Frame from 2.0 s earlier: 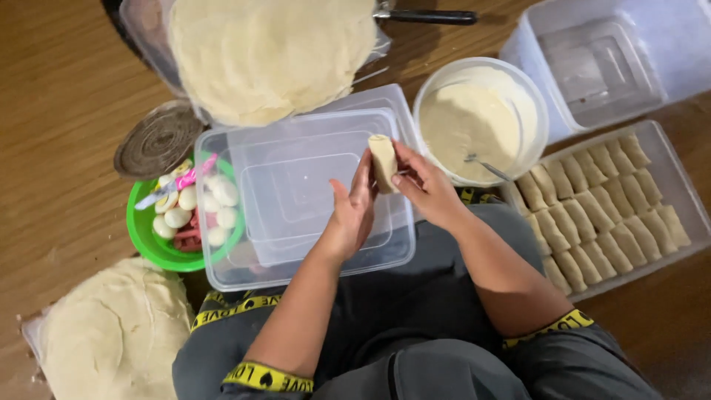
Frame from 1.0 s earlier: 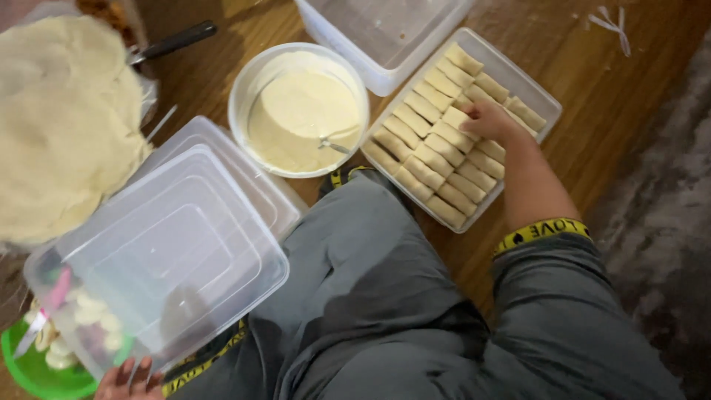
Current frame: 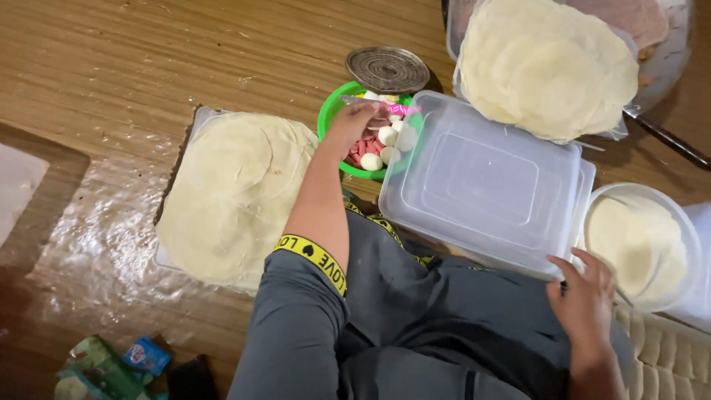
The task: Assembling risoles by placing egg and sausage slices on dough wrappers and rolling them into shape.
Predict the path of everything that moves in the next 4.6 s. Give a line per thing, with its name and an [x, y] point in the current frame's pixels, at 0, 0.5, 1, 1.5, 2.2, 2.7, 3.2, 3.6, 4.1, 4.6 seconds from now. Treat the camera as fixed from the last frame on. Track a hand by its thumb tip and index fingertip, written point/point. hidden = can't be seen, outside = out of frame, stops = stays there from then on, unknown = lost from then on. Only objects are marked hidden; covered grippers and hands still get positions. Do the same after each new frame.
clear rectangular plastic lid: [482, 183] [489, 189] [485, 179] [496, 189] [501, 189] [491, 178] stops
round dough wrapper: hidden hidden [262, 161] [280, 153] [250, 155] [218, 188] [457, 312] [586, 319] [606, 237] [519, 222]
left hand: [370, 107]/[380, 109] [364, 102]/[379, 94] [273, 155]/[277, 142] [269, 142]/[271, 141] [211, 157]/[212, 152] [193, 200]/[187, 198] [430, 282]/[423, 275] [540, 279]/[541, 271] [552, 258]/[547, 255] [497, 180]/[502, 145]
right hand: [555, 285]/[550, 261] [542, 272]/[555, 251] [525, 271]/[514, 246] [539, 276]/[540, 252] [539, 280]/[542, 251] [507, 261]/[515, 233] [443, 283]/[445, 250] [598, 303]/[593, 309] [593, 274]/[594, 265] [548, 228]/[545, 219]

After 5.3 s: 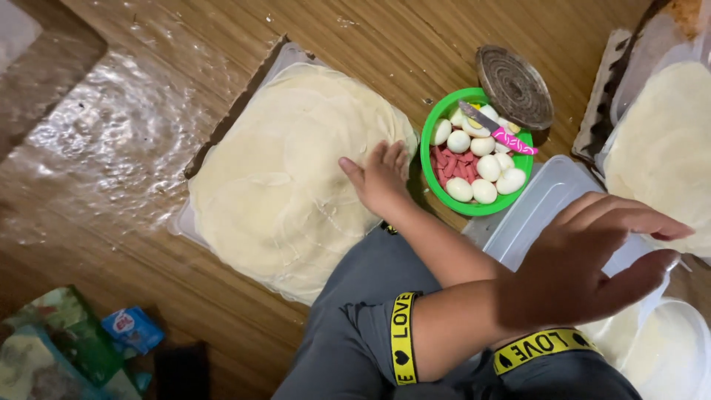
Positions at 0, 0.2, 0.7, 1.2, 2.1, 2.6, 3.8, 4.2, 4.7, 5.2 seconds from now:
clear rectangular plastic lid: [572, 250] [572, 250] [572, 250] [572, 250] [572, 250] [572, 250] [572, 250] [572, 250] [573, 275] [601, 334]
round dough wrapper: [339, 150] [339, 150] [339, 152] [336, 151] [336, 144] [427, 188] [591, 284] [696, 91] [621, 171] [621, 171]
left hand: [664, 263]/[674, 231] [656, 258]/[669, 226] [656, 266]/[671, 234] [653, 262]/[664, 231] [651, 261]/[661, 229] [658, 341]/[681, 322] [691, 267]/[679, 264] outside [590, 195]/[603, 175] [555, 343]/[577, 333]
right hand: [348, 164]/[384, 145] [382, 164]/[390, 146] [390, 160]/[392, 166] [395, 144]/[389, 148] [328, 145]/[331, 130] [482, 171]/[461, 153] [702, 291]/[694, 286] outside [637, 315]/[650, 300] outside

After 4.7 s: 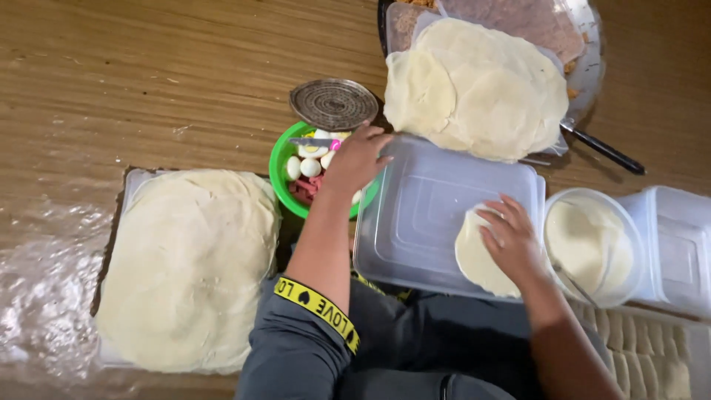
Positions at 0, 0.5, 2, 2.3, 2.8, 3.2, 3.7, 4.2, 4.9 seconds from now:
clear rectangular plastic lid: [448, 217] [464, 273] [461, 259] [475, 263] [454, 274] [476, 273] [469, 254] stops
left hand: [390, 160]/[390, 139] [393, 305]/[399, 288] [390, 290]/[372, 284] [397, 303]/[381, 296] [398, 296]/[377, 277] [402, 294]/[384, 267] [225, 296]/[208, 279] [245, 249]/[217, 233] [224, 268]/[222, 265]
right hand: [483, 227]/[479, 210] [650, 394]/[637, 385] unknown

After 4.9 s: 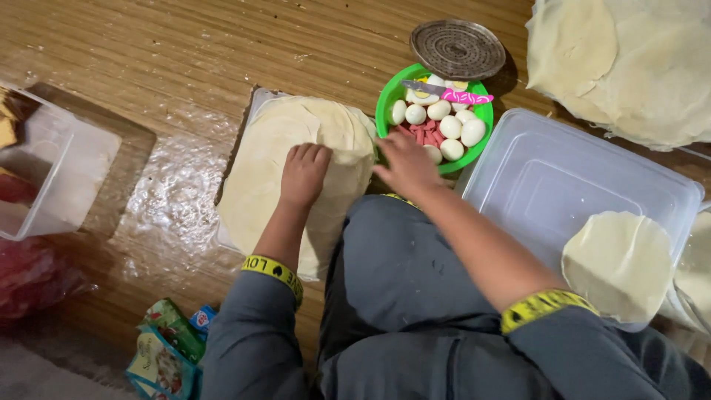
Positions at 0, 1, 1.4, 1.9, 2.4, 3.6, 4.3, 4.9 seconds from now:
round dough wrapper: [328, 150] [325, 169] [312, 211] [491, 240] [518, 220] [514, 212] stops
round dough wrapper: hidden hidden hidden hidden hidden [333, 155] [318, 194] [415, 250]
left hand: [329, 156]/[329, 152] [312, 191]/[314, 185] [287, 226]/[292, 218] [458, 208]/[458, 210] [476, 239]/[477, 229] [340, 152]/[337, 145] [305, 224]/[301, 222] [389, 207]/[390, 210]
right hand: [379, 170]/[382, 145] [362, 186]/[360, 181] [335, 227]/[336, 219] [547, 229]/[540, 229] [524, 273]/[527, 264] [350, 164]/[358, 161] [342, 213]/[343, 206] [454, 233]/[450, 228]

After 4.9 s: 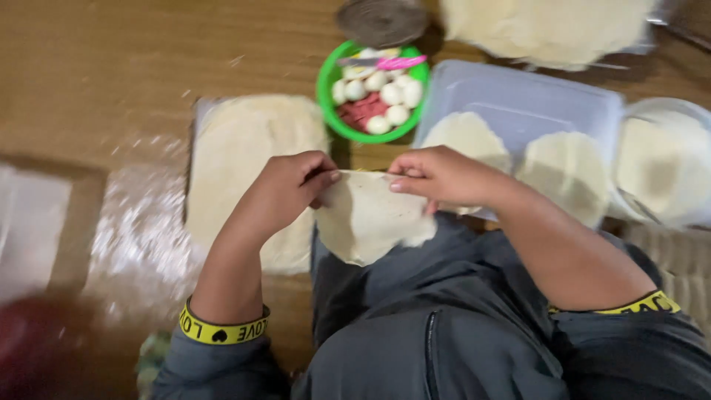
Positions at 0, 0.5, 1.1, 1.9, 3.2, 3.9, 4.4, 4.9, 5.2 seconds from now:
round dough wrapper: [372, 214] [493, 85] [478, 119] stops
round dough wrapper: hidden hidden hidden [298, 176] [586, 142] [570, 141] stops
round dough wrapper: hidden hidden hidden hidden hidden hidden [281, 173] [285, 160] [288, 197]
left hand: [331, 176]/[334, 179] [462, 116]/[457, 118] [303, 162]/[280, 137] [283, 181]/[280, 175] [627, 152]/[615, 148] [352, 176]/[350, 156] [292, 205]/[291, 186] [296, 180]/[298, 162] [281, 219]/[285, 216]
right hand: [399, 187]/[397, 184] [515, 123]/[515, 114] [353, 158]/[353, 136] [299, 188]/[305, 179] [680, 165]/[676, 168] [474, 178]/[476, 163] [304, 204]/[305, 174] [306, 182]/[309, 176] [321, 207]/[321, 205]

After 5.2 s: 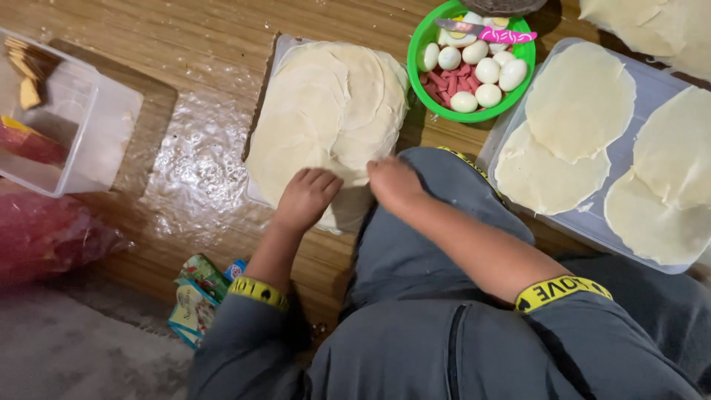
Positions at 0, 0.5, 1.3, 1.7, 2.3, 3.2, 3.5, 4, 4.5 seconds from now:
round dough wrapper: [342, 161] [327, 227] [644, 323] outside [687, 310] [620, 208] [621, 201] stops
left hand: [333, 186]/[337, 182] [310, 261]/[315, 249] [673, 338]/[671, 329] outside [707, 319]/[696, 317] [596, 264]/[605, 252] [541, 254]/[551, 240] [310, 160]/[291, 134] [306, 159]/[304, 147]
right hand: [375, 177]/[375, 175] [348, 266]/[347, 256] outside outside outside [650, 281]/[657, 265] [652, 282]/[655, 273] [537, 208]/[535, 202] [319, 164]/[313, 135]

